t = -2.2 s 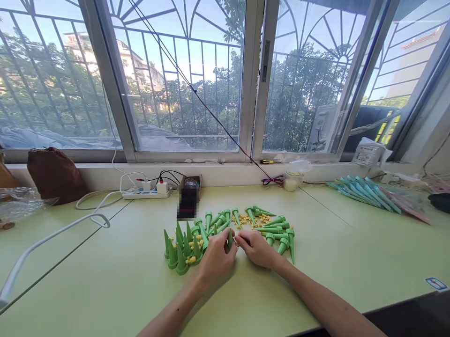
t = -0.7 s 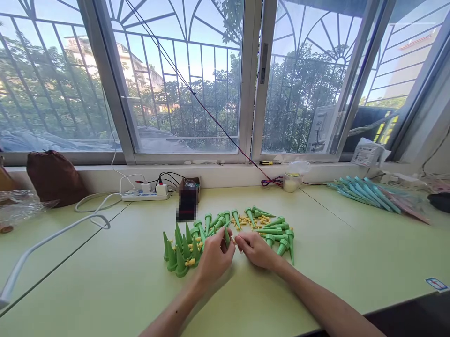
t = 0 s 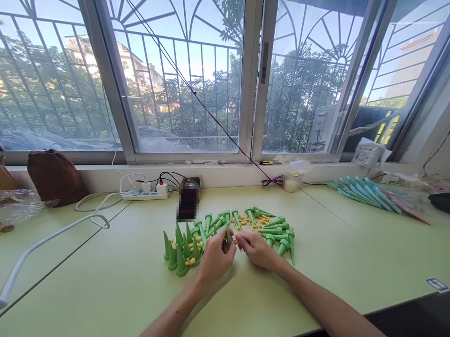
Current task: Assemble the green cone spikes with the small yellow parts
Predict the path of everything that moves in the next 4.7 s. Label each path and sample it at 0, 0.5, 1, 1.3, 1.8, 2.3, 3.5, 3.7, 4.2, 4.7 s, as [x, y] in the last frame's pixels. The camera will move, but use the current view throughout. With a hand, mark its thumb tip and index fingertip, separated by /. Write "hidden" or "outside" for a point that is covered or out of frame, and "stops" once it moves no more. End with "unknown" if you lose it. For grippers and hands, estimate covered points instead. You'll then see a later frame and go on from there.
green cone spike: [229, 238] [232, 239] [233, 241] [239, 245] [233, 242] [226, 239] [195, 258] stops
small yellow part: [234, 237] [237, 238] [238, 238] [239, 237] [240, 236] [233, 236] [204, 260] [206, 259] stops
left hand: [234, 241]/[234, 242] [235, 241]/[242, 226] [234, 249]/[252, 236] [235, 251]/[255, 240] [235, 243]/[244, 230] [231, 236]/[229, 233] [205, 260]/[197, 250] [206, 259]/[197, 266] [209, 256]/[202, 262] [208, 255]/[201, 263]
right hand: [236, 235]/[243, 250] [237, 233]/[244, 249] [240, 234]/[246, 248] [239, 232]/[247, 244] [244, 221]/[251, 238] [241, 224]/[248, 238] [237, 230]/[246, 243] stops

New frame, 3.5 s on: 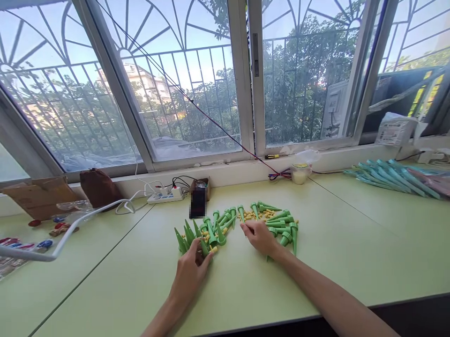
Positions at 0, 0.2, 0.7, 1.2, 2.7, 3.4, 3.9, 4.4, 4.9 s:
left hand: [213, 251]/[207, 243] [214, 250]/[207, 256] [216, 247]/[212, 252] [216, 247]/[211, 253] [214, 244]/[212, 250] [215, 245]/[209, 248] [212, 245]/[204, 238] [242, 251]/[248, 248] [250, 242]/[252, 243]
right hand: [241, 224]/[251, 236] [241, 225]/[251, 237] [241, 225]/[251, 236] [241, 226]/[251, 237] [240, 227]/[252, 237] [240, 227]/[250, 237] [239, 227]/[250, 237] [243, 221]/[249, 231] [264, 216]/[264, 213]

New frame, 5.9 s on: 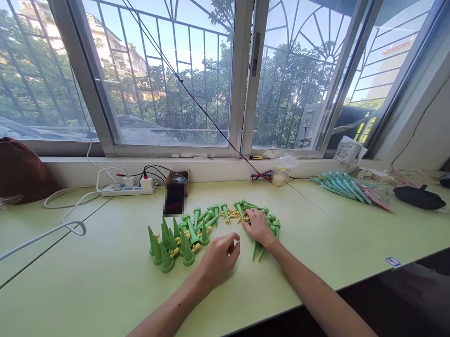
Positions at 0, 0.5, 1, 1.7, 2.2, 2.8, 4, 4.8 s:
green cone spike: hidden hidden hidden [246, 209] [234, 232] [230, 234] [228, 233] [226, 234]
left hand: [238, 242]/[241, 246] [239, 244]/[241, 249] [238, 244]/[240, 248] [232, 231]/[227, 215] [237, 237]/[234, 239] [230, 241]/[230, 246] stops
right hand: [244, 222]/[244, 217] [239, 222]/[238, 217] [244, 214]/[240, 214] [245, 208]/[243, 210] [240, 215]/[240, 224] [240, 212]/[236, 216] [236, 226]/[232, 230] [233, 226]/[226, 229]

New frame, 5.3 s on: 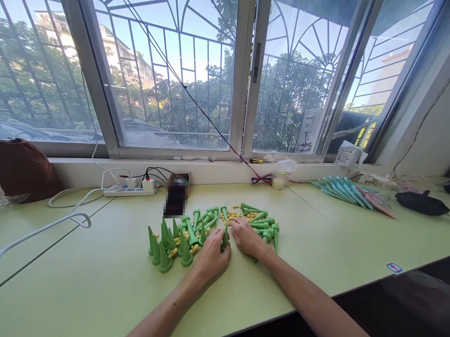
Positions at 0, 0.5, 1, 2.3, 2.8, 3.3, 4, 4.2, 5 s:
green cone spike: [225, 237] [223, 234] [222, 235] [222, 233] [225, 233] [222, 232] [222, 232] [222, 231] [218, 230]
left hand: [227, 242]/[229, 245] [225, 237]/[226, 230] [223, 232]/[225, 229] [224, 231]/[226, 229] [229, 238]/[230, 235] [226, 234]/[225, 234] [226, 233]/[225, 232] [226, 234]/[226, 232] [221, 231]/[223, 227]
right hand: [235, 231]/[227, 230] [235, 232]/[226, 232] [232, 229]/[231, 234] [229, 230]/[226, 236] [229, 230]/[227, 236] [226, 228]/[227, 235] [226, 229]/[233, 240] stops

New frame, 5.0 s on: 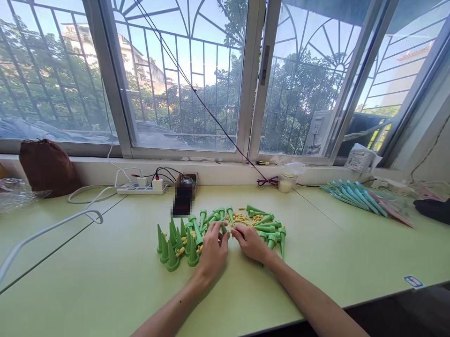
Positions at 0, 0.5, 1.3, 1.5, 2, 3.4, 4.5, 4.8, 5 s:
green cone spike: [224, 230] [231, 228] [230, 229] [234, 230] [235, 231] [234, 225] [236, 231] [233, 226] [233, 227]
small yellow part: [231, 230] [237, 226] [237, 225] [238, 225] [239, 224] [241, 224] [239, 226] [239, 230] [239, 230]
left hand: [227, 231]/[229, 228] [230, 227]/[234, 227] [233, 228]/[235, 228] [235, 231]/[234, 231] [238, 236]/[236, 237] [230, 228]/[236, 226] [236, 233]/[235, 223] [236, 232]/[231, 221] [237, 234]/[232, 220]
right hand: [232, 230]/[237, 240] [238, 223]/[240, 233] [239, 222]/[241, 232] [240, 221]/[242, 231] [241, 220]/[242, 231] [241, 220]/[244, 234] stops

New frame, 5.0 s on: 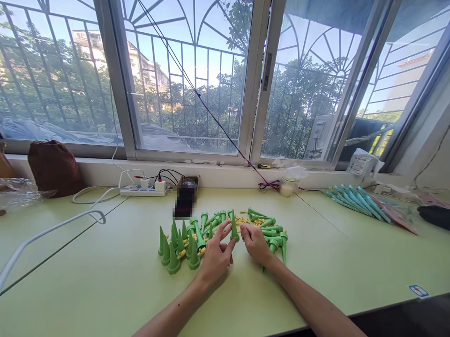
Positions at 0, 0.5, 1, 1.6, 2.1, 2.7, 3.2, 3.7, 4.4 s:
left hand: [238, 237]/[233, 223] [238, 237]/[236, 222] [237, 234]/[239, 226] [239, 235]/[242, 244] [239, 236]/[233, 232] [238, 240]/[235, 235] [240, 240]/[235, 232] [241, 238]/[230, 225] [235, 231]/[238, 230]

